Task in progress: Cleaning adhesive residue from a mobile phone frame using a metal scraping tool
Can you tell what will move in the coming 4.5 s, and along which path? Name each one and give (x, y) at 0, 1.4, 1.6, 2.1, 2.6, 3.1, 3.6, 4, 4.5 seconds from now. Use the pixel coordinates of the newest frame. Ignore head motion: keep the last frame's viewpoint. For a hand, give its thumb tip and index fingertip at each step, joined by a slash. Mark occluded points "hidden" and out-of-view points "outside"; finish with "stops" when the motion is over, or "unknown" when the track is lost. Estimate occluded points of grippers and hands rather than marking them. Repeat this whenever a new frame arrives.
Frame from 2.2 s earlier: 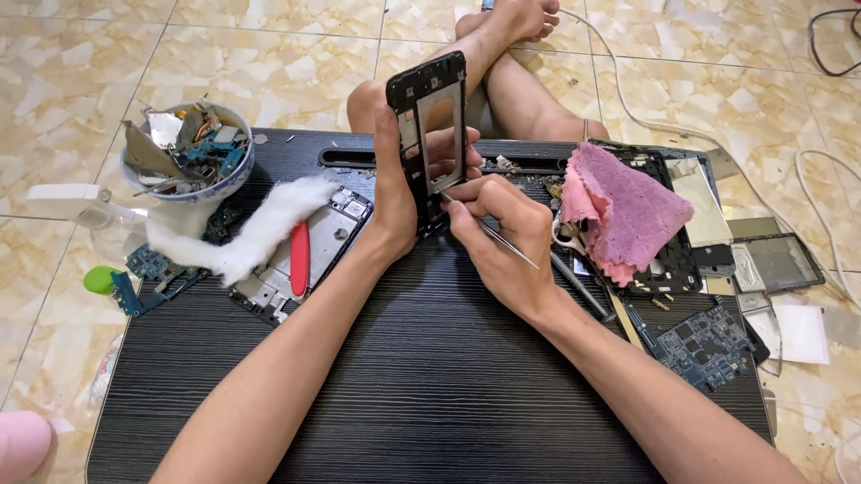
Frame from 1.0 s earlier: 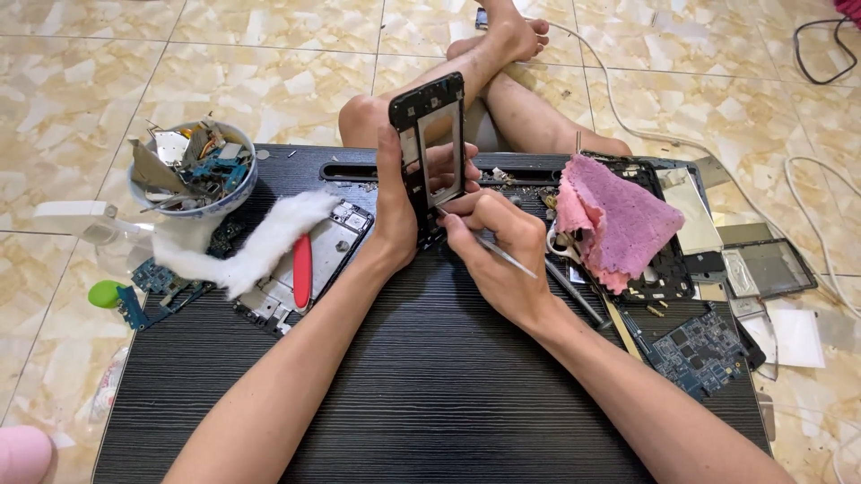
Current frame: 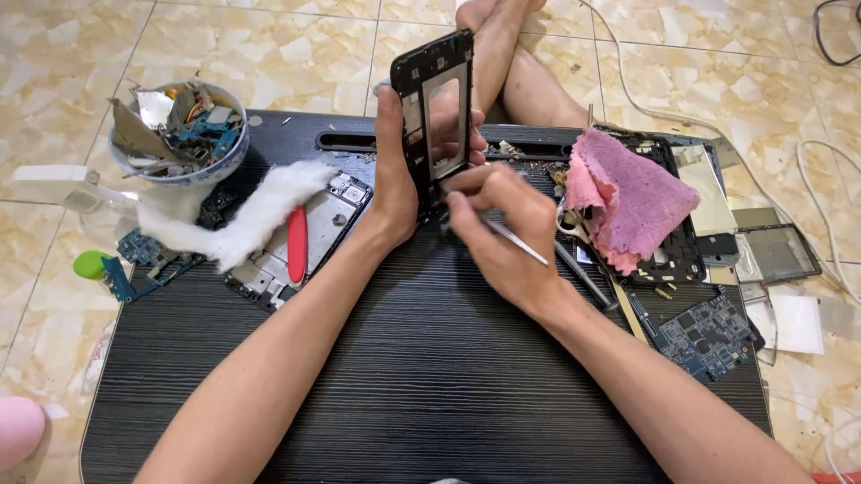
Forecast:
black phone frame: (436, 124) (438, 124) (439, 123) (437, 122) (420, 122) (409, 115) (400, 114) (416, 120) (429, 122)
thin metal scraping tool: (502, 230) (500, 225) (507, 214) (500, 220) (516, 206) (474, 231) (457, 198) (488, 166) (452, 171)
left hand: (377, 99)/(483, 123) (379, 106)/(480, 129) (382, 104)/(481, 125) (378, 103)/(480, 124) (368, 104)/(456, 111) (349, 97)/(447, 101) (336, 98)/(447, 95) (356, 99)/(461, 108) (375, 109)/(470, 110)
right hand: (453, 201)/(476, 217) (444, 207)/(462, 224) (455, 193)/(462, 202) (448, 203)/(460, 220) (458, 200)/(461, 213) (538, 174)/(432, 209) (464, 212)/(449, 190) (490, 183)/(486, 147) (470, 181)/(457, 163)

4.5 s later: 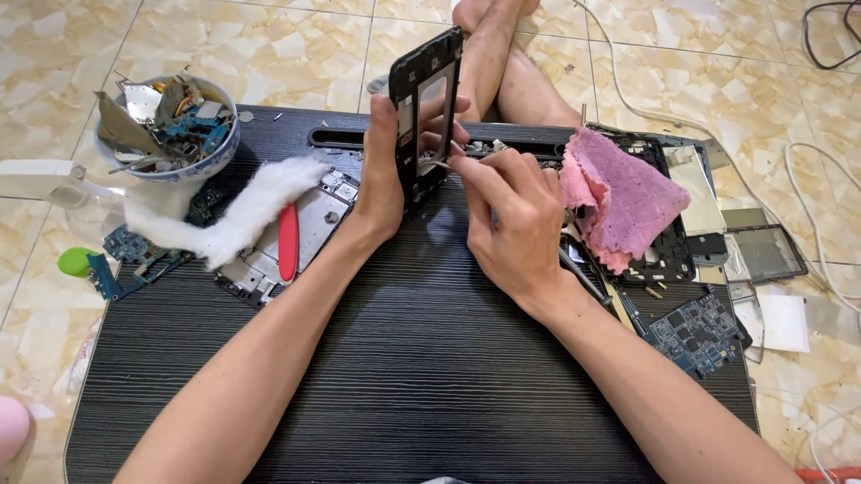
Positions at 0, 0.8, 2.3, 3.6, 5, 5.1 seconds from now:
thin metal scraping tool: (448, 167) (479, 176) (481, 176) (481, 177) (472, 184) (485, 177)
right hand: (465, 177)/(453, 158) (469, 182)/(444, 163) (472, 185)/(443, 162) (474, 175)/(440, 166) (461, 191)/(432, 175) (474, 185)/(447, 162)

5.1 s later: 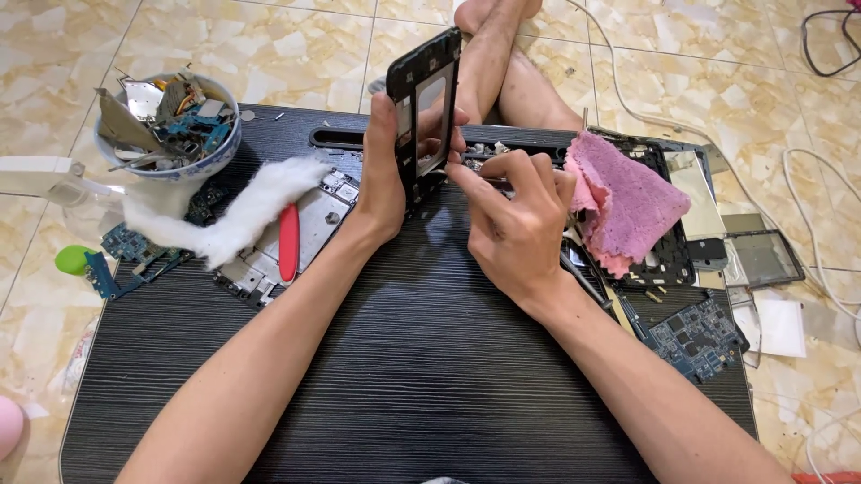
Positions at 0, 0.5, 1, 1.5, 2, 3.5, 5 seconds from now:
right hand: (476, 187)/(450, 163) (476, 178)/(442, 170) (459, 197)/(435, 179) (471, 189)/(444, 167) (472, 187)/(446, 167) (475, 184)/(448, 162) (467, 187)/(444, 167)

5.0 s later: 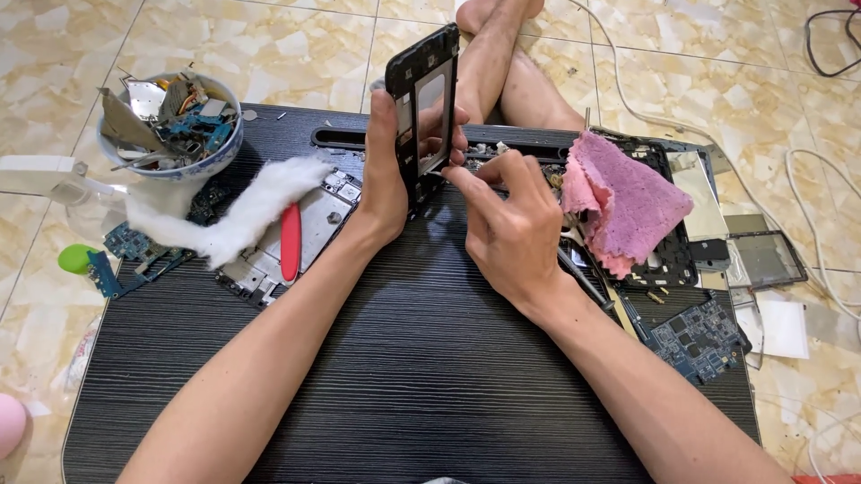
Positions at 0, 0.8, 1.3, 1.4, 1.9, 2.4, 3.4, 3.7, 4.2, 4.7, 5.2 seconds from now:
black phone frame: (424, 114) (432, 120) (435, 126) stops
thin metal scraping tool: (484, 184) (441, 178) (438, 180) (437, 180) (442, 178) (436, 185) (444, 177) stops
left hand: (371, 98)/(467, 120) (382, 108)/(471, 124) (389, 106)/(469, 127) (391, 106)/(469, 128) (390, 104)/(471, 125) (391, 101)/(470, 127) (396, 107)/(473, 129) stops
right hand: (469, 188)/(447, 167) (447, 188)/(443, 175) (442, 180)/(434, 181) (443, 179)/(435, 181) (444, 180)/(435, 178) (439, 187)/(430, 185) (448, 177)/(440, 176) stops

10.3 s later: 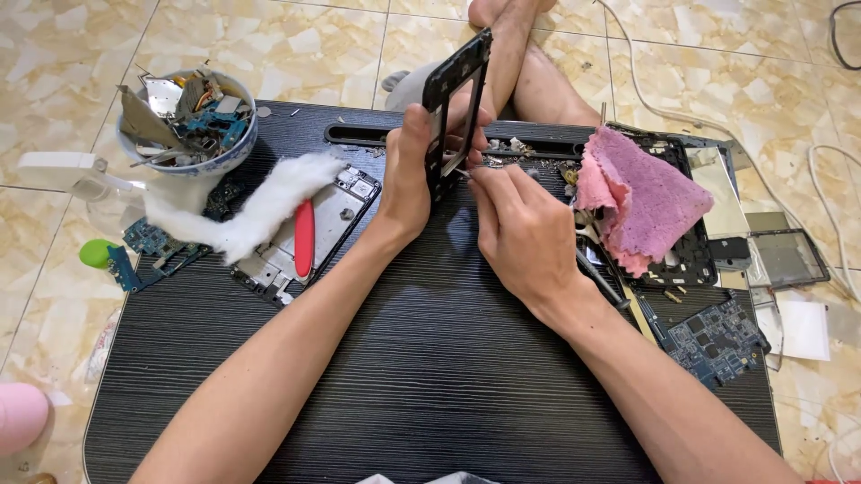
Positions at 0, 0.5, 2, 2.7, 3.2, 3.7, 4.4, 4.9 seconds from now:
thin metal scraping tool: (464, 172) (468, 167) (475, 159) stops
right hand: (474, 178)/(467, 175) (479, 168)/(473, 176) (483, 162)/(477, 170) (486, 164)/(484, 169) (485, 162)/(483, 167) (485, 164)/(480, 172) (485, 160)/(480, 165) (488, 161)/(483, 165)

